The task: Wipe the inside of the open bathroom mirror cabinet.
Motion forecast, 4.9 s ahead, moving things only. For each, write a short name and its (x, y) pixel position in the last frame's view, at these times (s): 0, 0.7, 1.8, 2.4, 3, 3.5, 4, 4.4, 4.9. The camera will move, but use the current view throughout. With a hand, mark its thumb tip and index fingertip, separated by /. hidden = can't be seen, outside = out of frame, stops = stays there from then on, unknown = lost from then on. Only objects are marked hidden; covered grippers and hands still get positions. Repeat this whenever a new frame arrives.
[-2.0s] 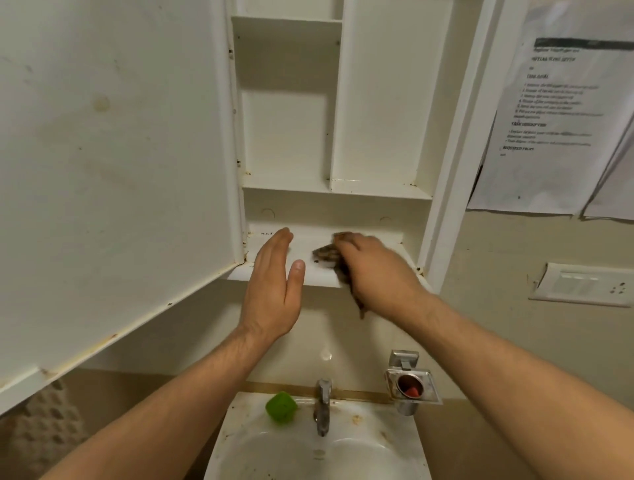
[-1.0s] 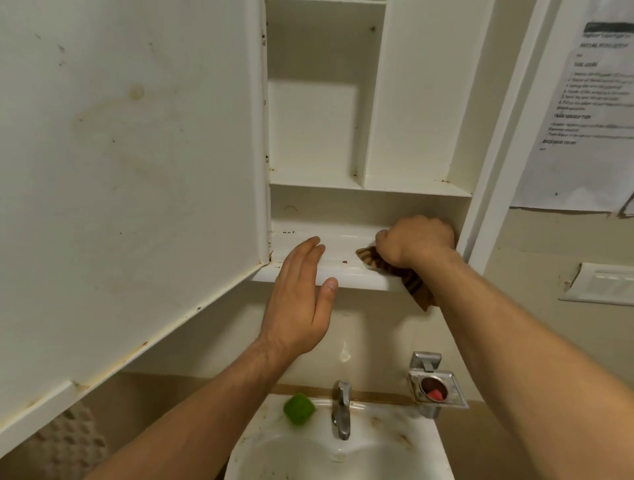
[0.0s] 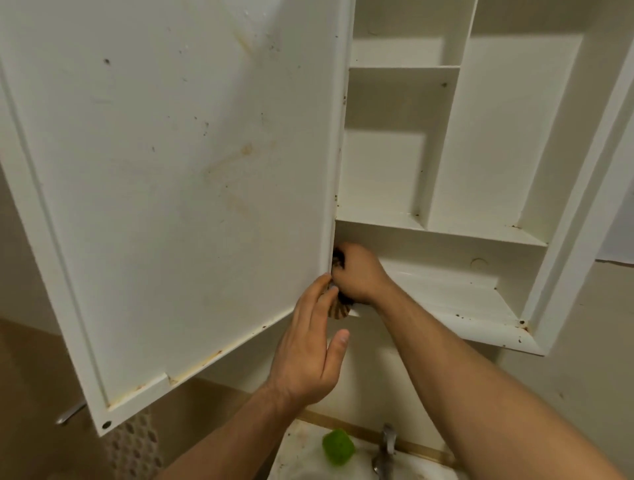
brown checked cloth: (341, 287) (394, 312) (398, 318) (495, 426) (501, 350) (543, 361) (492, 334) (502, 341) (497, 336)
left hand: (344, 325)/(335, 282) (356, 283)/(338, 248) (372, 294)/(368, 267) (432, 318)/(427, 285) (412, 323)/(405, 293) (412, 325)/(404, 294) (407, 326)/(399, 295) (396, 331)/(392, 299) (401, 336)/(397, 306)
right hand: (339, 268)/(329, 261) (391, 293)/(366, 295) (403, 348)/(403, 304) (506, 411)/(502, 398) (497, 361)/(510, 342) (543, 398)/(538, 356) (517, 363)/(503, 313) (528, 387)/(519, 336) (481, 362)/(499, 335)

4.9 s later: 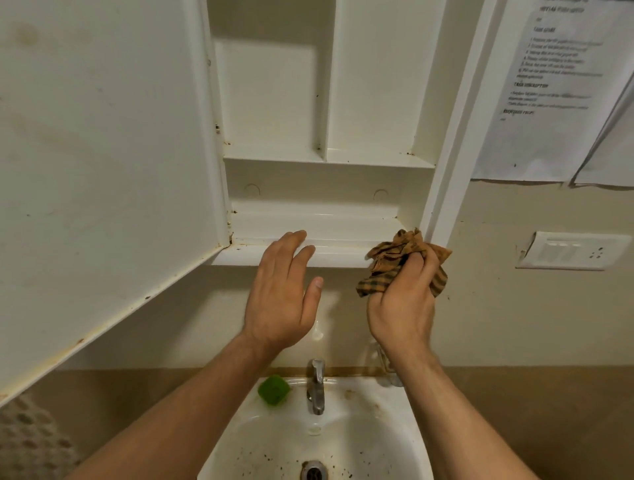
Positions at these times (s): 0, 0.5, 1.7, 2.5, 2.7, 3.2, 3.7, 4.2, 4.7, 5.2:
brown checked cloth: (398, 260) (427, 293) (431, 303) (408, 261) (410, 347) (381, 224) (307, 193) (280, 206) (283, 215) (320, 250)
left hand: (314, 278)/(308, 249) (312, 273)/(305, 244) (314, 274)/(304, 246) (317, 273)/(309, 245) (315, 274)/(306, 245) (312, 266)/(303, 236) (295, 237)/(287, 212) (262, 219)/(247, 185) (271, 218)/(262, 192) (253, 190)/(267, 190)
right hand: (386, 286)/(400, 259) (433, 304)/(441, 271) (436, 311)/(430, 289) (417, 276)/(422, 264) (415, 349)/(406, 323) (387, 246)/(377, 211) (314, 217)/(303, 187) (242, 226)/(233, 221) (281, 217)/(275, 229) (261, 259)/(247, 243)

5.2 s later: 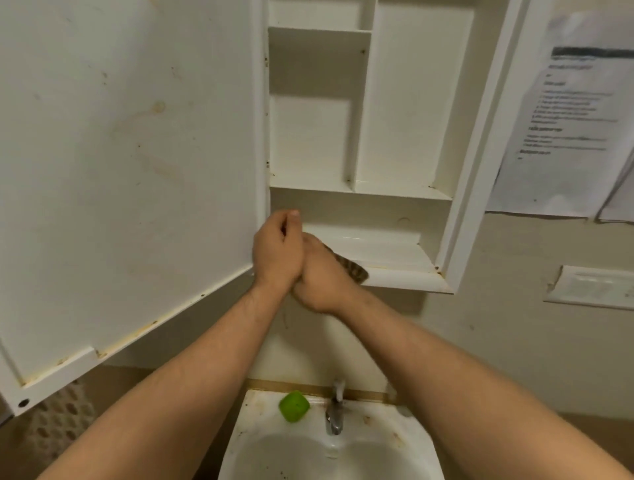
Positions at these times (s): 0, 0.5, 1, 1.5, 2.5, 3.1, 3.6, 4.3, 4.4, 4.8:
brown checked cloth: (345, 267) (427, 272) (343, 256) (301, 284) (334, 257) (298, 251) (436, 260) (411, 251) (381, 241) (378, 244)
left hand: (290, 213)/(302, 214) (315, 249)/(321, 239) (322, 273)/(317, 251) (289, 257)/(280, 234) (260, 226)/(266, 217) (282, 228)/(286, 219) (373, 283)/(367, 256) (367, 308)/(362, 281) (365, 298)/(360, 273) (355, 291)/(346, 273)
right hand: (293, 272)/(281, 258) (456, 299)/(421, 275) (351, 279)/(340, 249) (272, 251)/(272, 246) (346, 244)/(320, 230) (303, 273)/(292, 254) (434, 280)/(429, 272) (425, 266)/(408, 237) (400, 249)/(380, 224) (386, 253)/(382, 247)

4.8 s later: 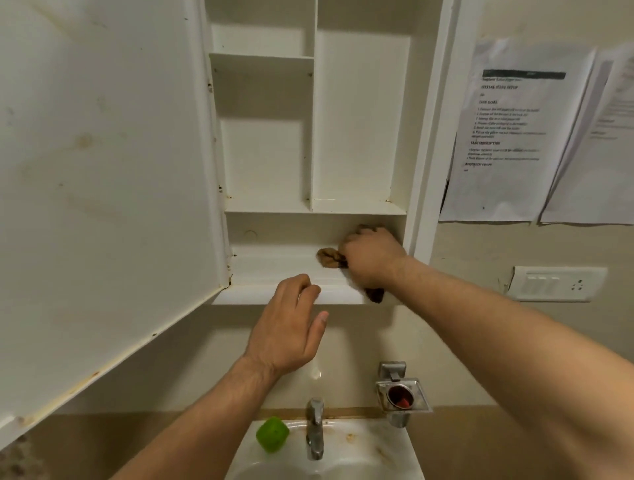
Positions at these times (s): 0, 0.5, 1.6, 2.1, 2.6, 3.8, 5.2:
brown checked cloth: (344, 260) (350, 259) (380, 305) (400, 186) (407, 227) (395, 295) (322, 185)
left hand: (322, 312)/(313, 293) (321, 313)/(311, 296) (318, 315)/(308, 302) (313, 310)/(309, 300) (318, 314)/(320, 295) (394, 243)/(392, 199) (282, 256)/(272, 212)
right hand: (353, 269)/(348, 263) (362, 269)/(357, 259) (371, 291)/(369, 271) (394, 187)/(387, 174) (408, 220)/(394, 204) (422, 303)/(392, 271) (337, 198)/(318, 182)

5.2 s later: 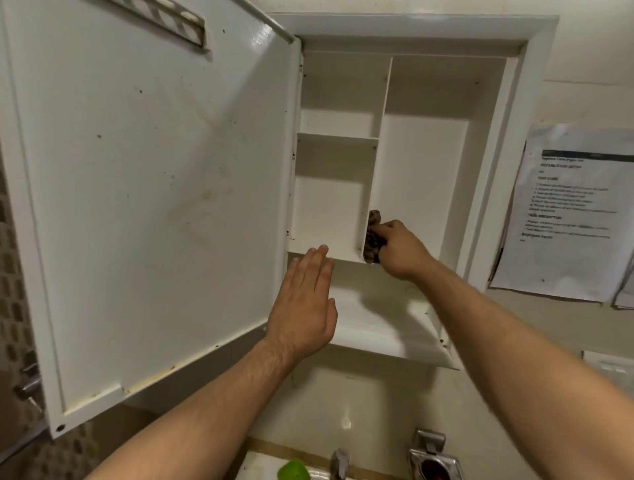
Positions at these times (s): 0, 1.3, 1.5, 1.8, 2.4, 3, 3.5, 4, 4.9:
brown checked cloth: (373, 239) (328, 239) (290, 168) (276, 21) (253, 46) outside outside outside (125, 85)
left hand: (329, 298)/(327, 257) (294, 285)/(293, 242) (253, 210)/(252, 167) (230, 71)/(240, 3) (196, 19)/outside outside outside outside outside
right hand: (386, 252)/(371, 235) (350, 230)/(329, 217) (289, 172)/(293, 146) (268, 53)/outside (234, 82)/(229, 22) outside outside outside (69, 115)/(96, 33)

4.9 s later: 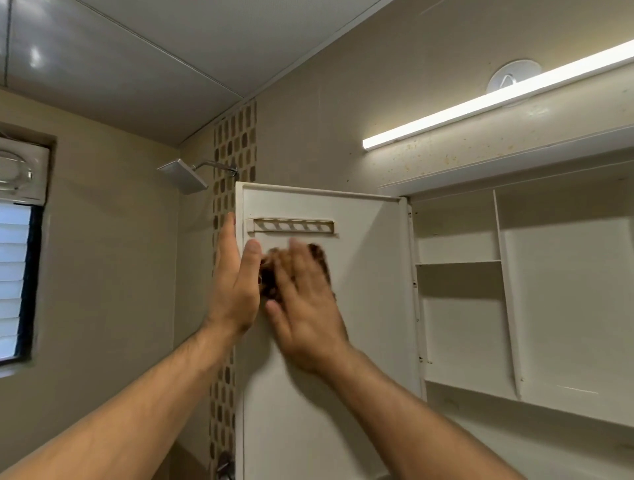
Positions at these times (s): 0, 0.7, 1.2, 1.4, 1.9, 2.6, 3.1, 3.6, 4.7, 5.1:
brown checked cloth: (293, 271) (309, 310) (385, 314) (345, 323) (403, 350) (283, 435) (291, 375) (284, 467) (405, 324) (411, 433)
left hand: (254, 239)/(232, 208) (226, 248)/(262, 236) (296, 319)/(288, 265) (308, 316)/(299, 265) (305, 324)/(297, 270) (295, 338)/(281, 285) (260, 328)/(232, 285) (249, 340)/(229, 311) (290, 397)/(249, 346) (279, 374)/(235, 341)
right hand: (266, 296)/(280, 248) (307, 317)/(305, 276) (371, 320)/(393, 287) (319, 349)/(334, 309) (387, 362)/(394, 359) (288, 447)/(269, 432) (260, 417)/(254, 366) outside/(253, 458) (406, 308)/(408, 299) (419, 436)/(402, 416)

